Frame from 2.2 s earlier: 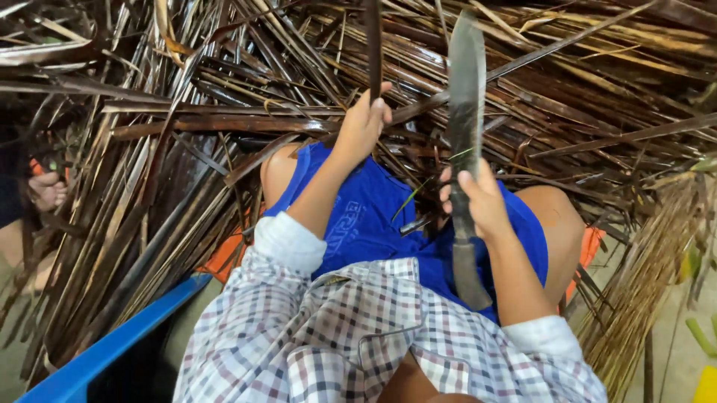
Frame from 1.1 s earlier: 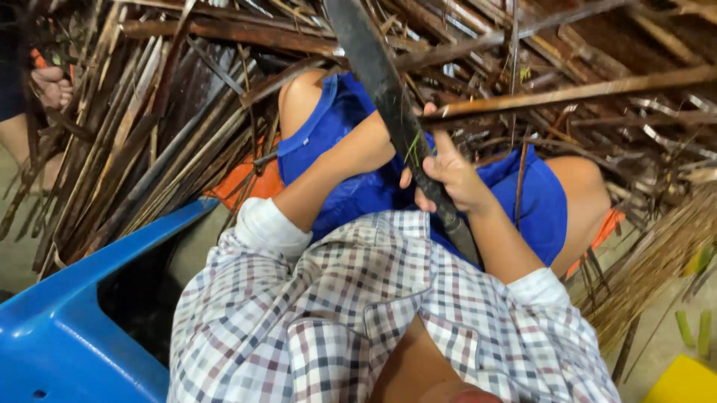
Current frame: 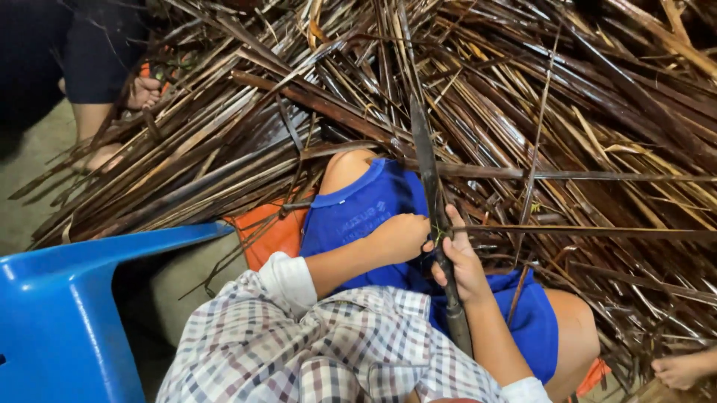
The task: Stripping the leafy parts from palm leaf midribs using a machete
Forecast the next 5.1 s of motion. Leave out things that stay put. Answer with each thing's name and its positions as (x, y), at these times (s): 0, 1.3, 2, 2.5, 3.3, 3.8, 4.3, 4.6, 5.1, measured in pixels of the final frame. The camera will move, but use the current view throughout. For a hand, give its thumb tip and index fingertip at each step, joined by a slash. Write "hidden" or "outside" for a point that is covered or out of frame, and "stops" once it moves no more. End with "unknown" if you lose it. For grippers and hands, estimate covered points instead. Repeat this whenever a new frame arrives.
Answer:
machete: (437, 218) (437, 217) (439, 215) (482, 219) (661, 219) (707, 292) (537, 170) (419, 157) (450, 153)
brown palm leaf with midrib: (583, 232) (597, 172) (572, 149) (546, 178) (553, 204) (395, 137) (578, 178) (564, 108) (589, 136)
left hand: (424, 237)/(423, 236) (425, 217)/(434, 217) (418, 222)/(420, 216) (376, 223)/(379, 219) (312, 168)/(319, 165) (246, 80)/(247, 72) (423, 136)/(425, 120) (439, 171)/(431, 164) (431, 170)/(434, 169)
right hand: (446, 239)/(451, 210) (447, 237)/(450, 207) (443, 236)/(455, 201) (485, 222)/(496, 195) (660, 215)/(678, 195) outside/(708, 268) (524, 243)/(587, 193) (436, 211)/(473, 144) (461, 208)/(482, 147)

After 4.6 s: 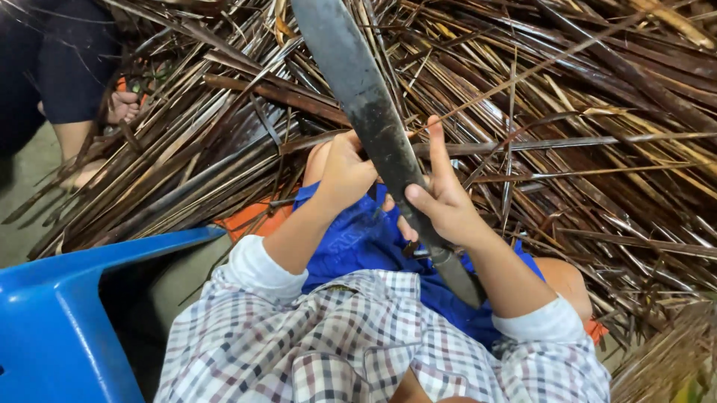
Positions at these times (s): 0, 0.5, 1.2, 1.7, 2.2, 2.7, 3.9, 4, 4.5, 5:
machete: (387, 140) (415, 133) (561, 115) (591, 121) (621, 129) (705, 204) (434, 182) (449, 175) (510, 176) (449, 176)
brown palm leaf with midrib: (521, 76) (543, 99) (506, 105) (476, 102) (404, 101) (374, 76) (576, 170) stops
left hand: (409, 152)/(401, 146) (399, 151)/(401, 150) (317, 129)/(328, 127) (225, 95)/(238, 94) (151, 109)/(164, 103) (217, 115)/(227, 109) (422, 184)/(432, 185) (421, 180)/(426, 178) (413, 177)/(421, 169) (444, 170)/(453, 173)
right hand: (408, 191)/(438, 121) (431, 185)/(445, 123) (560, 142)/(597, 94) (587, 143)/(619, 108) (617, 146)/(653, 111) (686, 210)/outside (442, 212)/(461, 166) (454, 208)/(474, 164) (505, 201)/(532, 163) (454, 218)/(479, 173)

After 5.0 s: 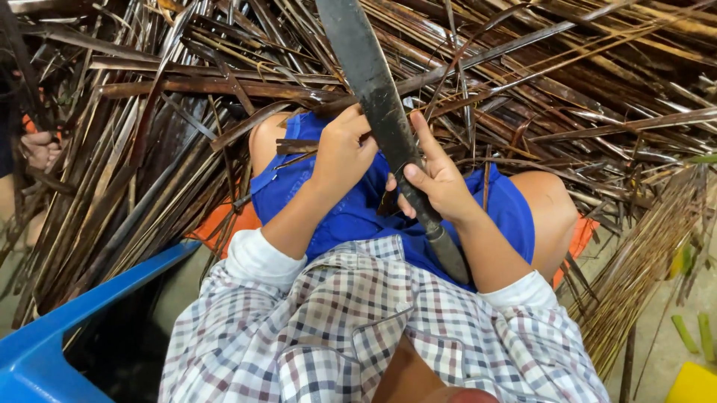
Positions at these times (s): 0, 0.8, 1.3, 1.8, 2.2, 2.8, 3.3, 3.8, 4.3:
machete: (390, 125) (434, 111) (466, 102) (490, 94) (490, 95) (498, 96) (506, 97) (543, 98) (528, 88)
brown palm leaf with midrib: (515, 81) (492, 93) (487, 92) (445, 105) (432, 106) (390, 106) (308, 105) (260, 105) (222, 18)
left hand: (382, 122)/(392, 122) (358, 134)/(363, 133) (340, 132)/(347, 134) (299, 132)/(303, 134) (328, 137)/(331, 132) (287, 127)/(289, 128) (175, 129)/(181, 124) (95, 133)/(105, 124) (184, 23)/(186, 20)
right hand: (407, 170)/(420, 113) (441, 145)/(449, 97) (468, 137)/(484, 87) (488, 134)/(510, 84) (488, 135)/(509, 84) (494, 137)/(521, 86) (501, 132)/(528, 81) (533, 124)/(577, 75) (500, 167)/(501, 142)

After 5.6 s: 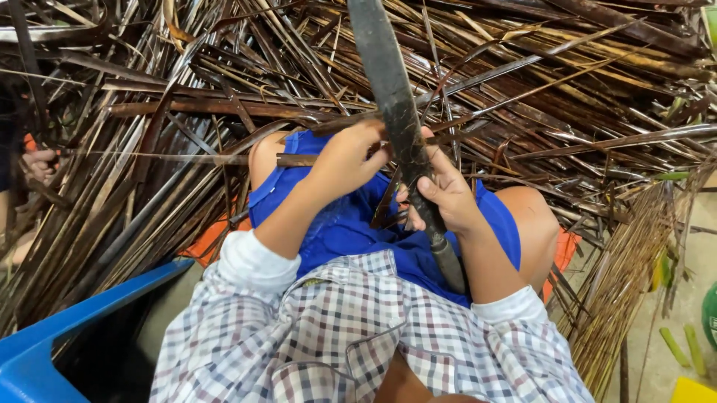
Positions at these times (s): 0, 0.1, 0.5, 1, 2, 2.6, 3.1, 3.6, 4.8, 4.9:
machete: (403, 134) (398, 137) (390, 143) (453, 130) (389, 145) (431, 132) (445, 170) (438, 135) (385, 162) (397, 155)
brown palm leaf with midrib: (325, 159) (332, 166) (326, 166) (307, 153) (334, 134) (336, 140) (319, 125) (341, 123) (333, 142) (338, 140)
left hand: (397, 150)/(398, 136) (393, 150)/(405, 153) (373, 140)/(385, 147) (360, 129)/(361, 128) (365, 127)/(373, 122) (357, 132)/(366, 135) (325, 121)/(334, 120) (343, 119)/(350, 121) (346, 128)/(355, 132) (347, 129)/(354, 132)
right hand: (418, 181)/(421, 130) (413, 184)/(422, 128) (407, 184)/(414, 136) (456, 153)/(463, 115) (407, 187)/(398, 150) (438, 161)/(429, 138) (443, 160)/(442, 151) (436, 168)/(466, 128) (397, 194)/(413, 144) (408, 189)/(424, 141)

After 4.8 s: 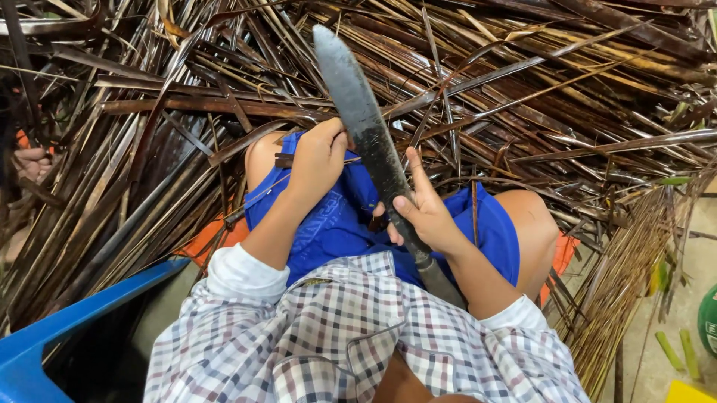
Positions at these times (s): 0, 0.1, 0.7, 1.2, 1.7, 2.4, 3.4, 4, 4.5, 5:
machete: (383, 166) (395, 159) (449, 169) (428, 188) stops
brown palm leaf with midrib: (330, 146) (336, 143) (310, 136) (407, 172) hidden hidden hidden hidden hidden hidden
brown palm leaf with midrib: hidden hidden hidden hidden hidden hidden hidden hidden (475, 68) (474, 84)
left hand: (344, 131)/(353, 135) (345, 133)/(352, 135) (323, 136)/(322, 135) (406, 172)/(401, 177) (329, 117)/(354, 113) (360, 107)/(345, 127) (355, 105)/(358, 104) (350, 103)/(355, 101) (351, 105)/(357, 102) (365, 115)/(372, 112)
right hand: (395, 200)/(412, 149) (406, 195)/(424, 145) (446, 164)/(480, 140) (449, 186)/(453, 167) (659, 322)/(659, 312) (640, 287)/(655, 291) (508, 124)/(519, 112) (523, 140)/(527, 124) (559, 133)/(567, 131) unknown

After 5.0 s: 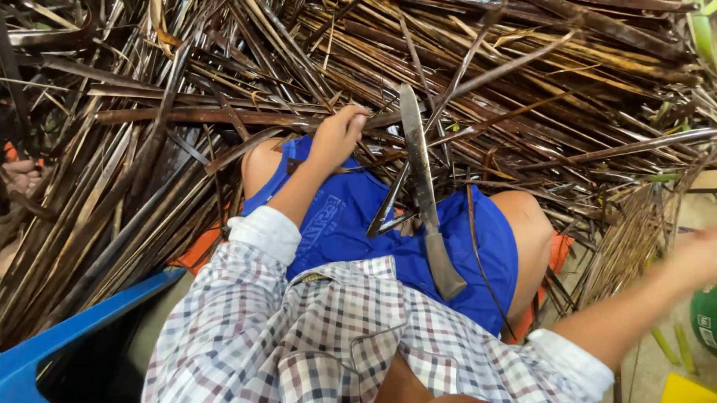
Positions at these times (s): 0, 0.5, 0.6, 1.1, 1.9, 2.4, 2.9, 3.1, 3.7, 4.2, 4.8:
machete: (425, 191) (425, 191) (425, 191) (426, 187) (394, 155) (373, 151) (376, 150) (377, 149) (388, 159) (380, 157) (392, 149)
brown palm leaf with midrib: (470, 85) (387, 64) (379, 63) (365, 80) (428, 64) (446, 76) (453, 84) (429, 72) (452, 71) (462, 65) (540, 79)
left hand: (363, 118)/(370, 115) (394, 143)/(399, 135) (381, 143)/(381, 131) (362, 142)/(365, 138) (391, 147)/(394, 145) (381, 149)/(387, 161) (391, 161)/(383, 177) (383, 168)/(376, 175) (385, 162)/(391, 150) (380, 160)/(388, 162) (377, 152)/(388, 152)

